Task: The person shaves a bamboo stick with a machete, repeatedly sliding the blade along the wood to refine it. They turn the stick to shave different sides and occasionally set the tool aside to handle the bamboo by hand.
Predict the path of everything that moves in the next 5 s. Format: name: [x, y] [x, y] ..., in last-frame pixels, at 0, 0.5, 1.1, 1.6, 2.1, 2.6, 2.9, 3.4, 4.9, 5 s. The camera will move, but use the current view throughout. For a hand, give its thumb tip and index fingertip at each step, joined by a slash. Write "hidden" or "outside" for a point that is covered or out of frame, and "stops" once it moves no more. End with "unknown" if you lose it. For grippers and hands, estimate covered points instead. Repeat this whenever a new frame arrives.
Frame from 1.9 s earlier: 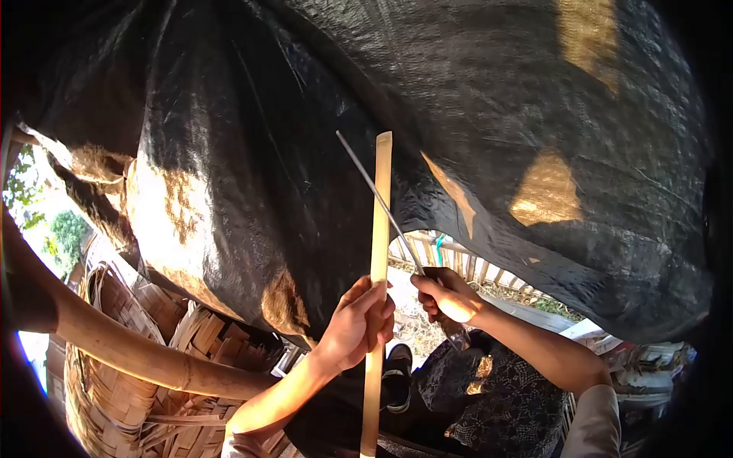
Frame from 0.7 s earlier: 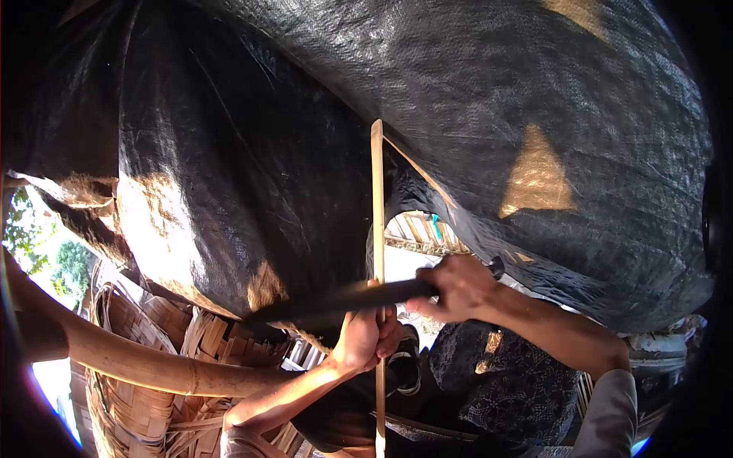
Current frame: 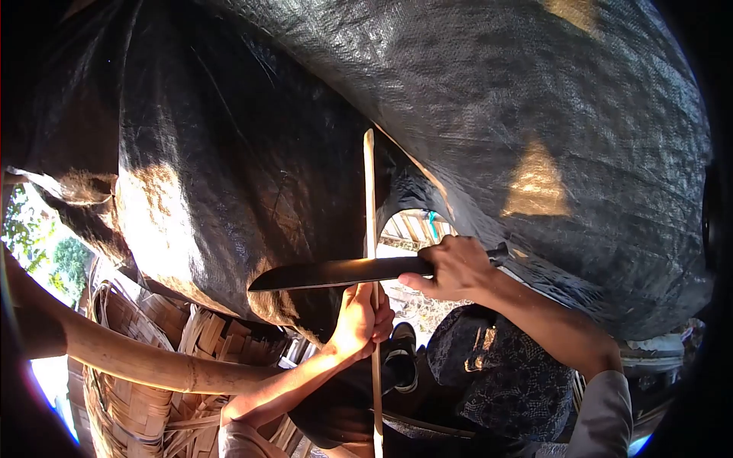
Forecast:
long bamboo strip: [374, 292] [374, 295] [373, 296] [378, 297] [378, 298] [377, 306] [376, 301] [383, 304] [374, 308] [374, 310]
machete: [361, 270] [355, 315] [367, 249] [369, 277] [382, 243] [358, 293] [354, 280] [353, 287] [358, 257] [357, 267]
left hand: [365, 270]/[378, 299] [368, 286]/[381, 323] [367, 277]/[380, 310] [371, 280]/[381, 314] [376, 286]/[383, 321] [372, 276]/[391, 293] [371, 275]/[388, 280] [381, 281]/[386, 293] [378, 282]/[378, 297] [378, 284]/[378, 299]
right hand: [399, 286]/[432, 265] [404, 316]/[428, 290] [414, 268]/[434, 266] [413, 285]/[433, 266] [423, 254]/[440, 250] [390, 306]/[422, 281] [385, 294]/[419, 280] [389, 298]/[419, 275] [396, 272]/[426, 277] [395, 279]/[426, 276]

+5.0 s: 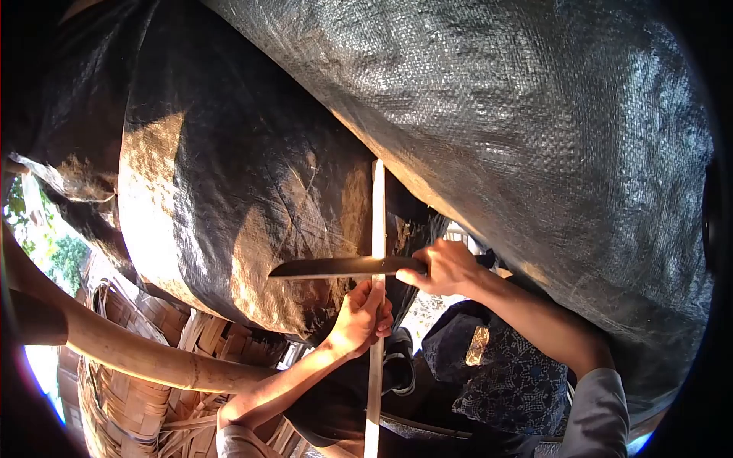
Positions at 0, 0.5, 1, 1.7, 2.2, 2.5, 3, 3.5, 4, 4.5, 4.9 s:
long bamboo strip: [378, 307] [375, 309] [375, 312] [368, 315] [365, 315] [364, 316] [366, 318] [375, 316] [378, 313] [379, 312] [379, 322]
machete: [361, 267] [362, 258] [365, 255] [366, 236] [366, 245] [372, 223] [377, 233] [374, 240] [358, 275] [359, 280] [361, 273]
left hand: [381, 282]/[382, 297] [379, 278]/[379, 292] [379, 283]/[378, 297] [373, 286]/[374, 301] [370, 285]/[371, 299] [370, 285]/[369, 300] [374, 290]/[374, 302] [382, 291]/[382, 301] [387, 289]/[394, 296] [388, 300]/[393, 302] [374, 299]/[390, 293]
right hand: [397, 278]/[425, 275] [396, 270]/[424, 260] [396, 268]/[433, 270] [403, 256]/[420, 260] [402, 264]/[425, 264] [404, 246]/[429, 263] [411, 252]/[427, 264] [408, 256]/[423, 264] [398, 284]/[415, 274] [398, 289]/[416, 276] [397, 281]/[418, 272]

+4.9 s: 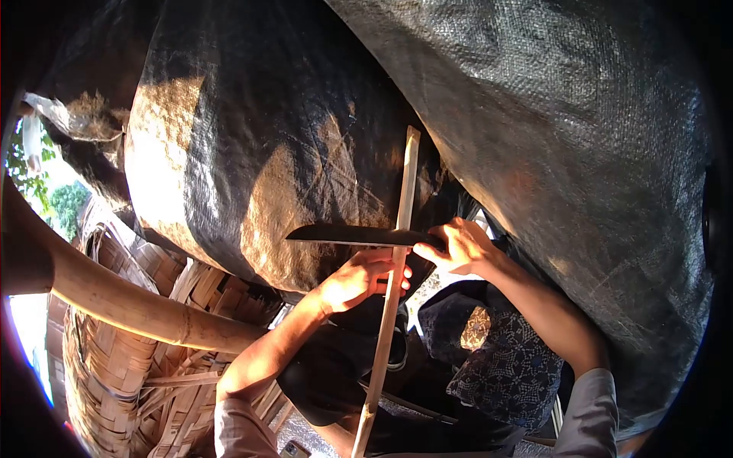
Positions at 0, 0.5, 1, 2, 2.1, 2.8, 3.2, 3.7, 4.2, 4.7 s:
long bamboo strip: [394, 289] [401, 307] [403, 338] [367, 453] [365, 452] [348, 452] [371, 427] [381, 409] [385, 435] [390, 437]
machete: [380, 236] [378, 236] [368, 215] [226, 331] [224, 334] [257, 354] [332, 351] [382, 359] [387, 396] [359, 434]
left hand: [394, 263]/[408, 260] [397, 303]/[407, 295] [387, 316]/[383, 314] [325, 439]/[332, 432] [312, 435]/[326, 434] [302, 346]/[302, 333] [403, 430]/[366, 410] [397, 413]/[392, 398] [402, 447]/[402, 433] [381, 435]/[393, 434]
right hand: [417, 248]/[436, 243] [410, 258]/[436, 252] [398, 253]/[431, 235] [325, 406]/[404, 368] [330, 410]/[397, 371] [364, 396]/[383, 378] [426, 379]/[430, 356] [437, 398]/[474, 383] [425, 435]/[479, 410] outside/[455, 448]

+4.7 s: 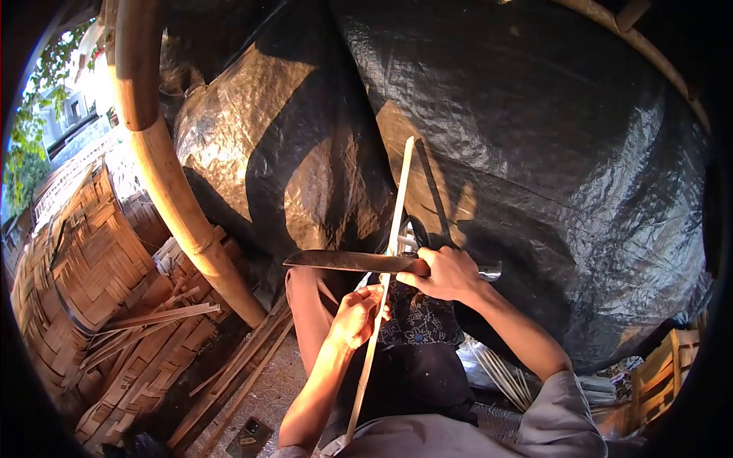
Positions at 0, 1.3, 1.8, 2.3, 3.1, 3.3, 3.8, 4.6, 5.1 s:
long bamboo strip: [384, 292] [404, 286] [402, 285] [405, 291] [392, 308] [395, 308] [400, 298] stops
machete: [372, 262] [394, 297] [385, 300] [385, 298] [406, 231] [385, 298] [404, 232] [478, 210] [447, 278]
left hand: [379, 288]/[385, 291] [392, 310]/[399, 320] [390, 308]/[398, 320] [392, 312]/[398, 324] [387, 312]/[388, 327] [387, 313]/[392, 327] [391, 313]/[395, 327] [400, 313]/[402, 327] [399, 315]/[403, 322]
right hand: [403, 277]/[429, 272] [416, 307]/[435, 303] [411, 308]/[423, 299] [412, 308]/[425, 304] [424, 251]/[441, 265] [405, 310]/[427, 307] [429, 251]/[439, 265] [461, 222]/[475, 238] [459, 279]/[454, 308]

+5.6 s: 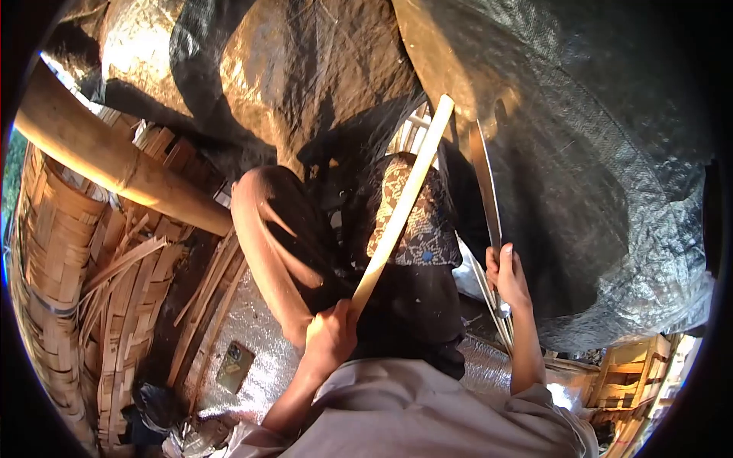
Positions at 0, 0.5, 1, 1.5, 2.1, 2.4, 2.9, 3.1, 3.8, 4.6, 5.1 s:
long bamboo strip: [384, 252] [406, 242] [398, 255] [404, 252] [411, 249] [410, 249] [411, 241] [412, 239] stops
machete: [490, 206] [393, 222] [390, 212] [382, 262] [379, 250] [408, 213] [419, 203] [392, 250] [382, 273] [419, 198] [440, 165]
left hand: [351, 316]/[348, 307] [400, 256]/[403, 263] [368, 329]/[368, 331] [391, 291]/[388, 295] [394, 294]/[392, 289] [393, 297]/[387, 297] [390, 296]/[383, 296] [393, 294]/[386, 295] [395, 297]/[389, 293] [392, 299]/[382, 297] [392, 300]/[380, 295]
right hand: [506, 240]/[500, 274] [427, 250]/[447, 245] [421, 244]/[436, 254] [408, 287]/[437, 288] [409, 280]/[437, 279] [429, 251]/[452, 261] [446, 238]/[464, 254] [425, 272]/[450, 279] [412, 296]/[444, 287] [448, 238]/[466, 266] [470, 199]/[484, 232]

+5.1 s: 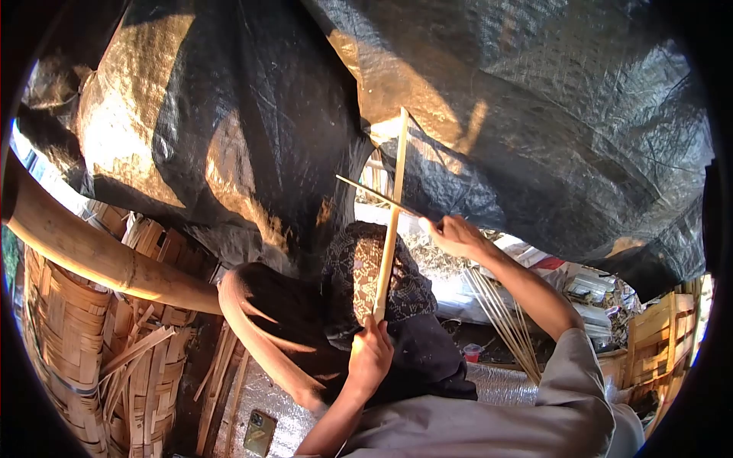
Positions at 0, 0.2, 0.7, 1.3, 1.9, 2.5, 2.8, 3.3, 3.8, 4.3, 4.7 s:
long bamboo strip: [386, 266] [389, 257] [388, 257] [387, 257] [384, 275] [391, 277] [388, 275] [392, 272] [395, 259] [398, 256] [401, 252]
machete: [392, 203] [372, 271] [397, 211] [421, 169] [393, 217] [384, 240] [364, 292] [380, 254] [384, 269] [381, 280] [382, 298]
left hand: [385, 324]/[374, 323] [387, 326]/[375, 319] [385, 324]/[374, 321] [382, 326]/[375, 322] [375, 345]/[374, 351] [368, 353]/[376, 373] [366, 341]/[373, 358] [379, 338]/[381, 350] stops
right hand: [424, 221]/[448, 245] [406, 279]/[440, 285] [425, 231]/[452, 257] [441, 185]/[461, 218] [422, 236]/[437, 251] [413, 257]/[442, 254] [396, 305]/[416, 294] [403, 269]/[434, 262] [409, 283]/[440, 275] [407, 294]/[439, 280] [410, 312]/[439, 301]

